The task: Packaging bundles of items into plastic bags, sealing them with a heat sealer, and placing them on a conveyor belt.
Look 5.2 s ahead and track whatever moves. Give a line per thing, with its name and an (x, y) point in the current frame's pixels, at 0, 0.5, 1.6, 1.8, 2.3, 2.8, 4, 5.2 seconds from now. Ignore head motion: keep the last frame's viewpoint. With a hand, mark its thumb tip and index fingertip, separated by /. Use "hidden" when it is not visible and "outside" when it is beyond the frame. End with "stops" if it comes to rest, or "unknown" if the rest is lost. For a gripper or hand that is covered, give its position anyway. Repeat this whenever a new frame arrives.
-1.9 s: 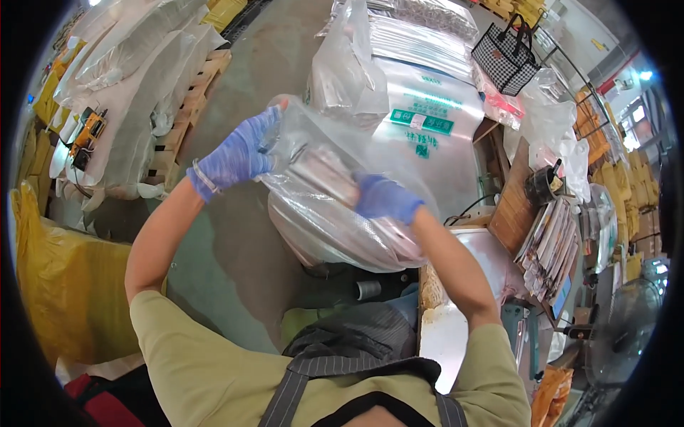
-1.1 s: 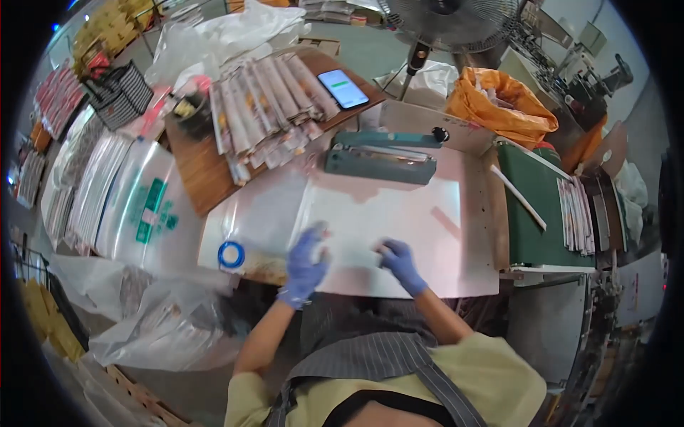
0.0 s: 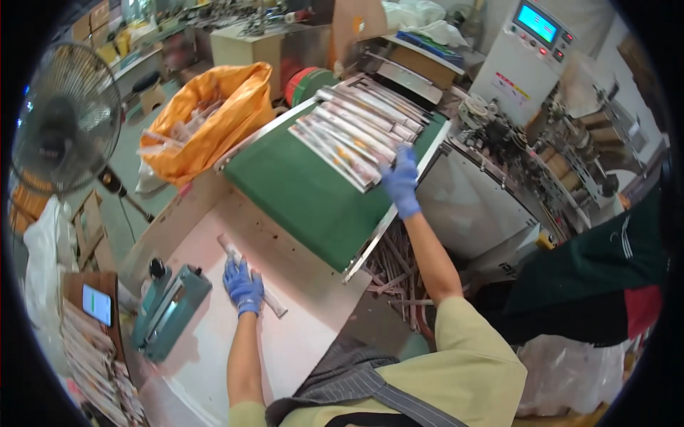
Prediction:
bundle of paper-sleeved sticks: (353, 135) (353, 135) (353, 135) (353, 135) (353, 135) (353, 135) (316, 204) (341, 270)
left hand: (258, 272)/(246, 256) (253, 272)/(235, 259) (265, 256)/(248, 242) (263, 253)/(248, 237) (276, 244)/(259, 226) (284, 226)/(272, 215) (298, 185)/(268, 211) (344, 278)/(280, 233)
right hand: (388, 164)/(399, 153) (412, 157)/(424, 162) (425, 148)/(436, 153) (426, 144)/(437, 149) (431, 138)/(443, 143) (440, 129)/(453, 134) (308, 177)/(312, 162) (344, 275)/(298, 235)

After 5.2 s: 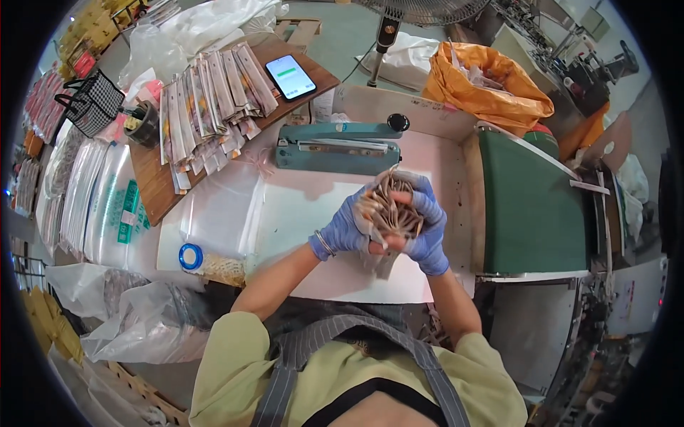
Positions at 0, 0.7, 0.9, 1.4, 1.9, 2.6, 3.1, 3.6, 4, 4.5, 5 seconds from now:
bundle of paper-sleeved sticks: (391, 211) (343, 288) (341, 286) (343, 289) (330, 287) (370, 251) (358, 204) (387, 200) (400, 240) (340, 215) (371, 226)
small clear plastic bag: hidden (233, 216) (231, 207) (255, 215) (272, 223) (375, 243) (376, 225) (400, 204) (403, 232) (339, 209) (370, 219)
left hand: (386, 250)/(391, 179) (236, 214)/(234, 214) (266, 216)/(267, 217) (274, 244)/(268, 232) (272, 254)/(275, 240) (346, 247)/(362, 250) (325, 222)/(323, 197) (396, 182)/(397, 170) (409, 216)/(406, 198) (325, 216)/(320, 209) (357, 254)/(349, 236)
right hand: (389, 245)/(399, 189) (301, 236)/(296, 239) (295, 234)/(292, 239) (308, 234)/(303, 238) (294, 230)/(292, 196) (390, 238)/(381, 229) (409, 258)/(415, 246) (426, 194)/(432, 182) (411, 115)/(414, 117) (399, 134)/(397, 131) (405, 118)/(410, 113)

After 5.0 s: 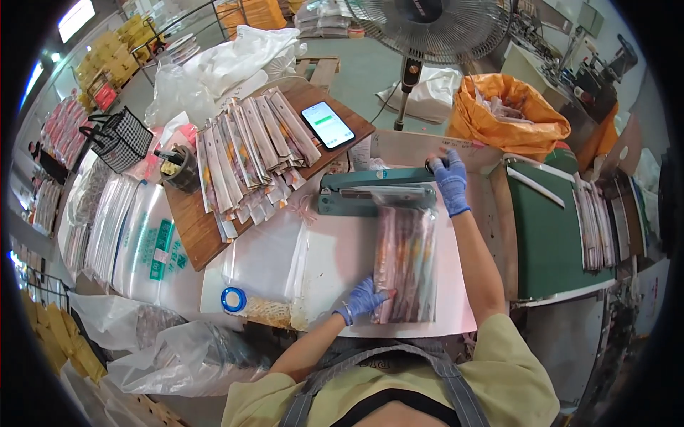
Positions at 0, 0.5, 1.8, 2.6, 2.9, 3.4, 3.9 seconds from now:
bundle of paper-sleeved sticks: (406, 263) (427, 274) (412, 272) (376, 275) (382, 255) (375, 252) (375, 252)
small clear plastic bag: (406, 256) (428, 269) (413, 269) (376, 273) (382, 253) (375, 252) (375, 252)
bundle of paper-sleeved sticks: (593, 222) (593, 222) (593, 222) (593, 222) (593, 222) (525, 230) (507, 234)
small clear plastic bag: hidden (270, 251) (302, 237) (300, 249) stops
left hand: (396, 290)/(387, 273) (277, 253)/(277, 251) (282, 268)/(281, 261) (400, 308)/(385, 277) (399, 278)/(383, 247) (459, 248)/(459, 223) (460, 237)/(458, 220)
right hand: (435, 158)/(438, 152) (429, 253)/(444, 232) (356, 229)/(362, 213) (469, 270)/(471, 269) (464, 275)/(470, 271) (599, 238)/(604, 240) (584, 212)/(584, 216)

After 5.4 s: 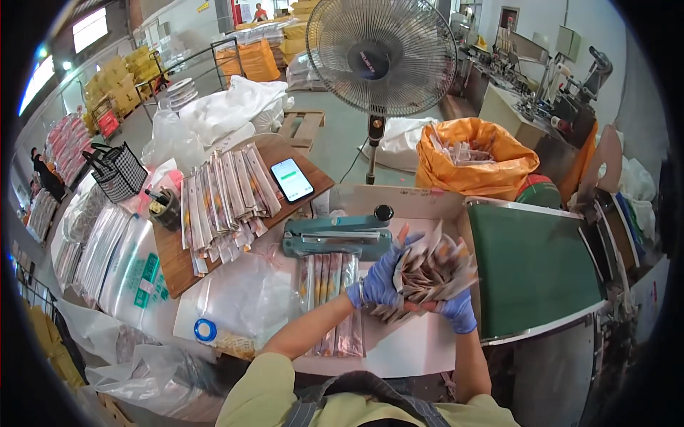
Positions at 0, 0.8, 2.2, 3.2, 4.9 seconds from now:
bundle of paper-sleeved sticks: (331, 301) (331, 301) (331, 301) (331, 301) (350, 325)
small clear plastic bag: (331, 301) (331, 301) (331, 301) (331, 301) (350, 325)
bundle of paper-sleeved sticks: (430, 272) (329, 365) (391, 357) (412, 277) (366, 323)
small clear plastic bag: (262, 297) (251, 296) (393, 348) (411, 266) (365, 323)
left hand: (415, 310)/(403, 222) (252, 313)/(244, 305) (364, 366)/(370, 350) (421, 281)/(416, 263) (347, 300)/(353, 309)
right hand: (425, 307)/(452, 244) (303, 310)/(292, 307) (432, 372)/(419, 363) (422, 227)/(426, 222) (474, 371)/(469, 360)

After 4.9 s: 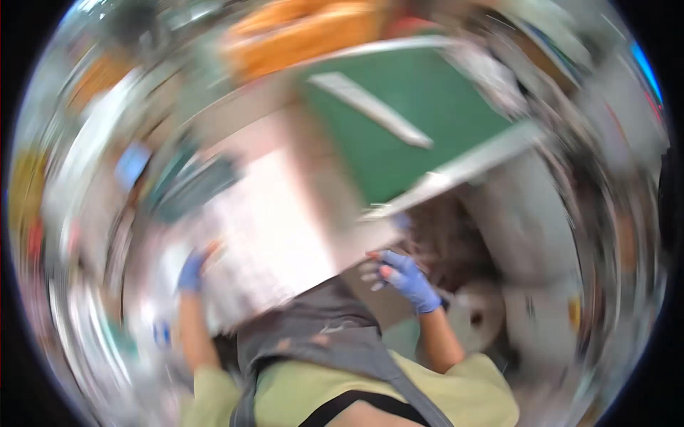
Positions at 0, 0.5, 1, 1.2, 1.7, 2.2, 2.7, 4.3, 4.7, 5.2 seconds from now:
large translucent plastic sack: (156, 402) (156, 402) (181, 395) (192, 401) (177, 420) (125, 361) stops
bundle of paper-sleeved sticks: (246, 269) (180, 324) hidden hidden (176, 423) (149, 404) stops
small clear plastic bag: (246, 269) (180, 325) hidden hidden (176, 423) (148, 404) (148, 404) hidden hidden hidden
bundle of paper-sleeved sticks: (252, 262) (169, 320) hidden hidden (170, 422) (147, 401) stops
small clear plastic bag: (252, 262) (169, 320) hidden hidden (170, 422) (147, 401) (147, 401) hidden hidden hidden
left hand: (223, 249)/(236, 254) (182, 348)/(160, 333) (160, 391)/(155, 387) (156, 418)/(149, 417) outside (150, 389)/(142, 386) (255, 228)/(254, 223) (252, 214)/(252, 210) stops
right hand: (389, 268)/(382, 255) (202, 344)/(186, 305) unknown

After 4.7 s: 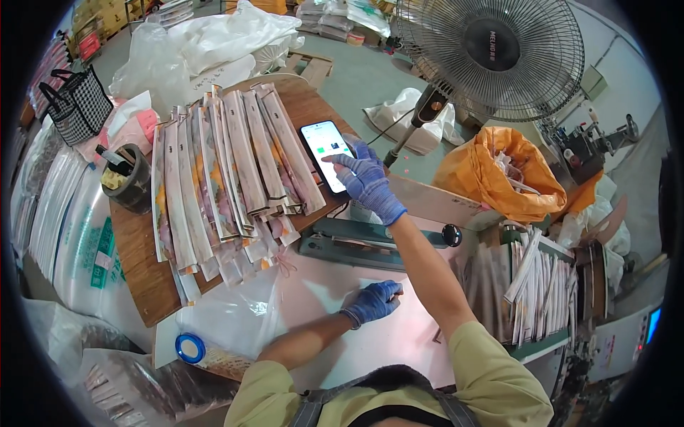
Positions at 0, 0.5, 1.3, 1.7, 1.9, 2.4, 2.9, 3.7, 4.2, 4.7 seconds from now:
right hand: (342, 168)/(332, 160) (351, 171)/(343, 167) (359, 163)/(353, 159) (340, 165)/(332, 159) (342, 165)/(333, 159) (350, 170)/(341, 170) (357, 162)/(348, 165) (341, 158)/(334, 154) (347, 167)/(341, 162) (454, 224)/(464, 210)

